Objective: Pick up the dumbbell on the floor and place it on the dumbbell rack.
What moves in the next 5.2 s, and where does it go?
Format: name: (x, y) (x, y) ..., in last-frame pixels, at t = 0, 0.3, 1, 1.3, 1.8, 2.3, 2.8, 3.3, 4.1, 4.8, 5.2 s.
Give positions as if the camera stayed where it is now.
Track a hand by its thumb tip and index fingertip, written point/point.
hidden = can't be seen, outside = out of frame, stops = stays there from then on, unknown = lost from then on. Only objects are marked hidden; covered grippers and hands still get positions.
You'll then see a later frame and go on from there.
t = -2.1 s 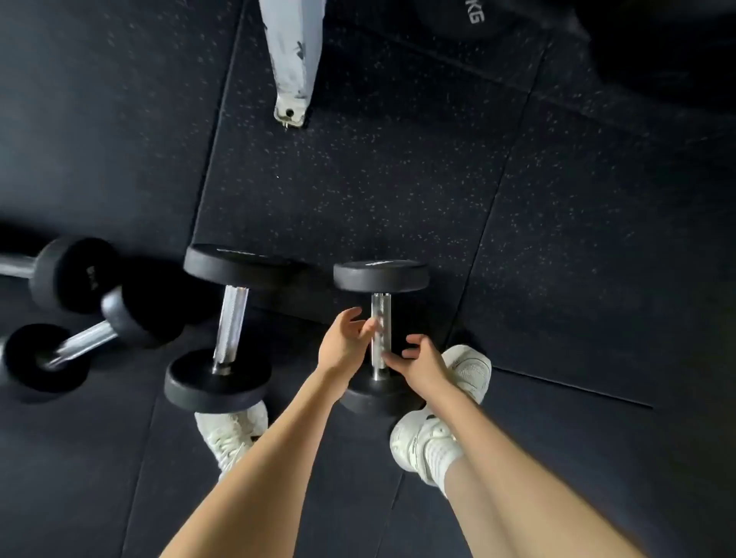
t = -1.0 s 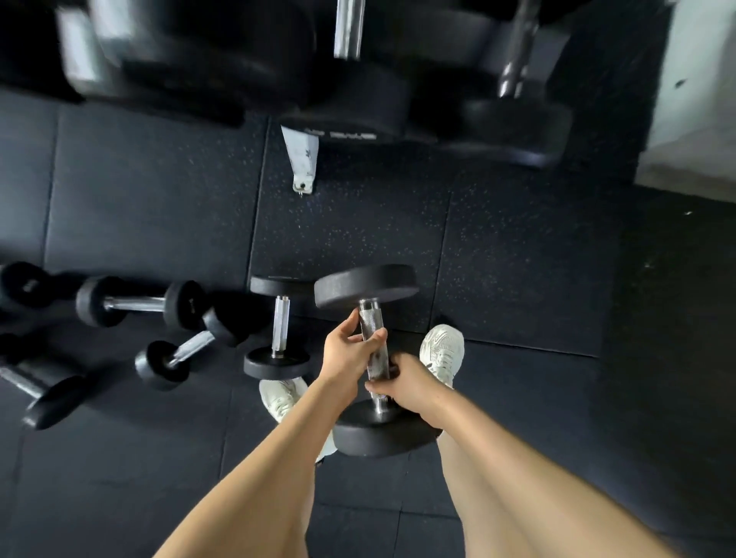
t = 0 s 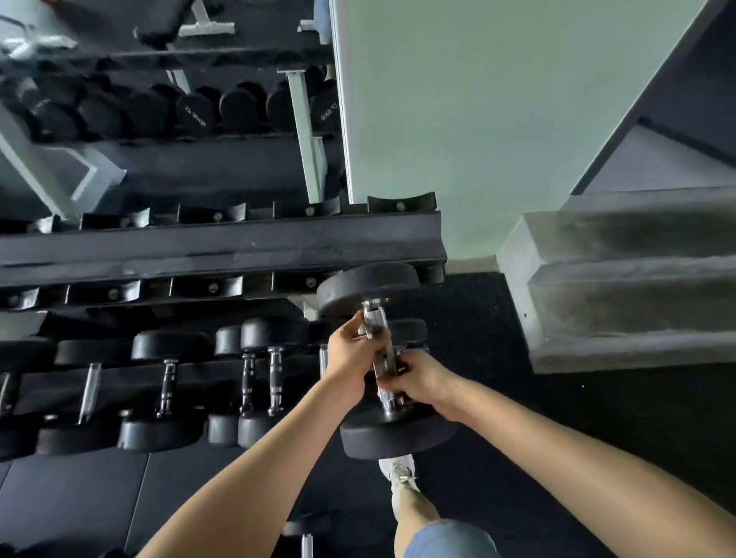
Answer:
large black dumbbell with chrome handle: (384, 359) (406, 255) (409, 228) (409, 227) (404, 220) stops
large black dumbbell with chrome handle: (307, 544) (307, 544) (307, 544) (307, 544) (307, 544) (307, 544) (307, 544) (307, 544) outside outside (251, 429)
left hand: (391, 334)/(371, 311) (410, 239)/(393, 224) (414, 214)/(395, 204) (416, 212)/(396, 204) (336, 243)/(333, 244) (176, 489)/(182, 505) outside outside outside outside (238, 447)/(232, 448)
right hand: (379, 383)/(378, 382) (401, 274)/(399, 275) (403, 240)/(400, 238) (402, 238)/(401, 237) (372, 229)/(388, 215) (231, 494)/(257, 472) outside (308, 548)/(322, 545) (297, 548)/(304, 553) outside (218, 383)/(240, 392)

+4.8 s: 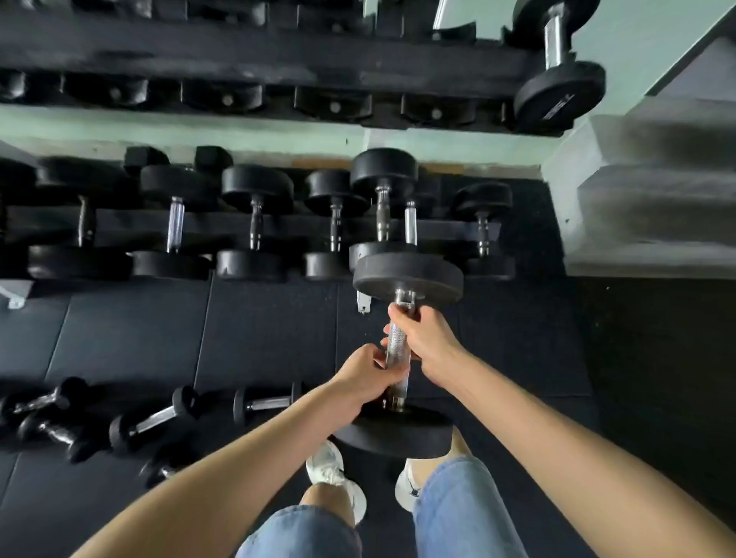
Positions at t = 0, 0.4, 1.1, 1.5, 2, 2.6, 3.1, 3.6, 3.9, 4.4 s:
large black dumbbell with chrome handle: (399, 351) (445, 199) (471, 53) (446, 56) stops
left hand: (408, 358)/(391, 369) (456, 201)/(436, 210) (481, 53)/(470, 58) (456, 54)/(446, 59) (457, 48)/(438, 66) (357, 103)/(345, 112) (256, 363)/(250, 373) (288, 434)/(298, 443) (294, 434)/(308, 443) (297, 427)/(306, 422)
right hand: (388, 307)/(390, 317) (438, 139)/(436, 165) (459, 21)/(462, 31) (434, 22)/(436, 42) (437, 20)/(439, 46) (401, 82)/(421, 87) (314, 356)/(330, 349) (311, 422)/(316, 409) (312, 437)/(309, 420) (321, 424)/(313, 413)

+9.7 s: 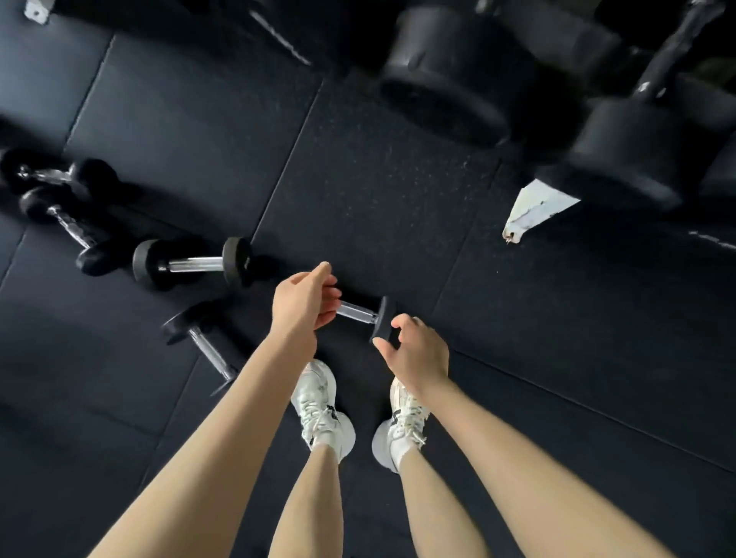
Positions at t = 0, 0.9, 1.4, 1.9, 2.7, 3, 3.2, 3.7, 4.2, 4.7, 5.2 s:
small black dumbbell with chrome handle: (351, 311) (349, 313) (355, 350) hidden hidden hidden hidden hidden hidden hidden hidden
left hand: (327, 270)/(336, 281) (339, 297)/(344, 304) (338, 321)/(338, 328) unknown
right hand: (376, 335)/(392, 322) (361, 319)/(370, 314) (370, 376)/(393, 372) unknown

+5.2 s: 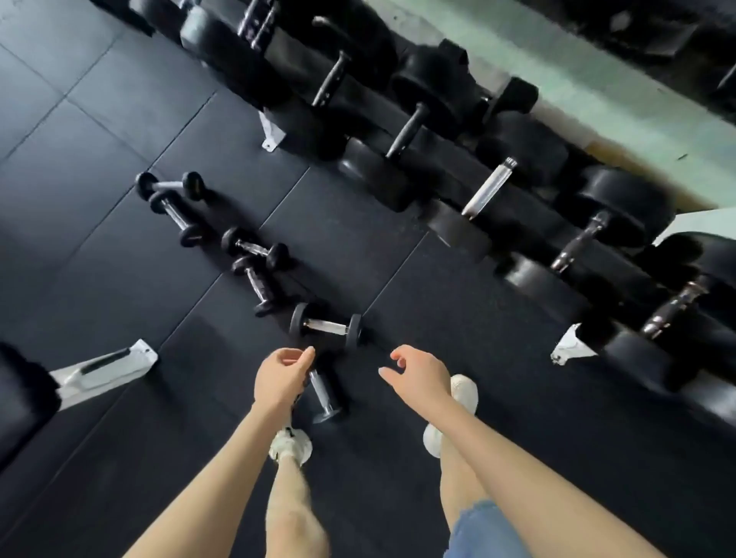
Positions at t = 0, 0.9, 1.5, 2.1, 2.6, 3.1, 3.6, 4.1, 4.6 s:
small black dumbbell with chrome handle: (321, 391) (319, 387) (320, 387) (333, 410) (406, 274) outside outside outside outside
left hand: (313, 346)/(309, 355) (314, 374)/(312, 383) (323, 370)/(324, 374) (342, 370)/(342, 379) (432, 199)/(435, 215) outside outside outside outside
right hand: (381, 363)/(390, 353) (319, 397)/(332, 388) (315, 397)/(322, 398) (312, 427)/(332, 412) (355, 292)/(386, 287) (564, 4)/(550, 43) outside outside outside

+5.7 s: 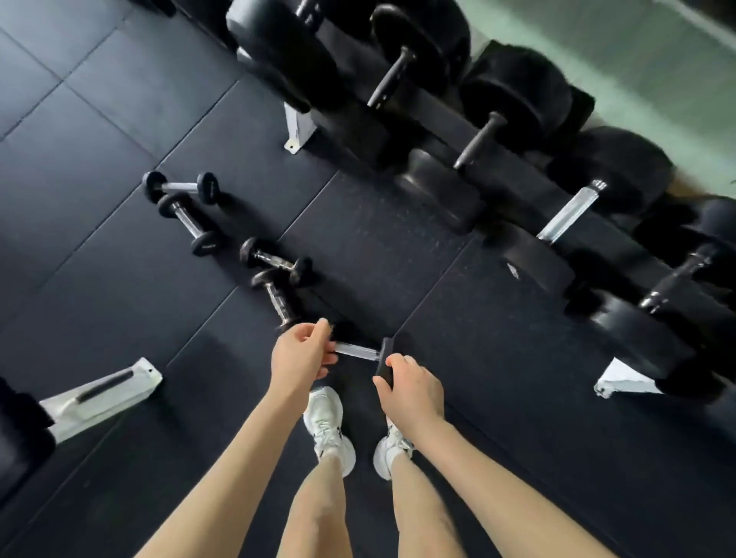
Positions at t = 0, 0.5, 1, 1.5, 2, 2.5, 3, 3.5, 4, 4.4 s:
small black dumbbell with chrome handle: (354, 351) (354, 351) (355, 351) (345, 364) (294, 362) (445, 140) outside outside outside outside
left hand: (325, 320)/(335, 333) (332, 336)/(337, 345) (342, 337)/(348, 344) (332, 346)/(336, 351) (286, 307)/(279, 308) (473, 44)/(451, 55) outside outside outside outside
right hand: (377, 369)/(386, 356) (345, 348)/(352, 337) (354, 360)/(359, 350) (343, 377)/(352, 369) (276, 395)/(281, 381) (400, 158)/(432, 139) outside outside outside outside

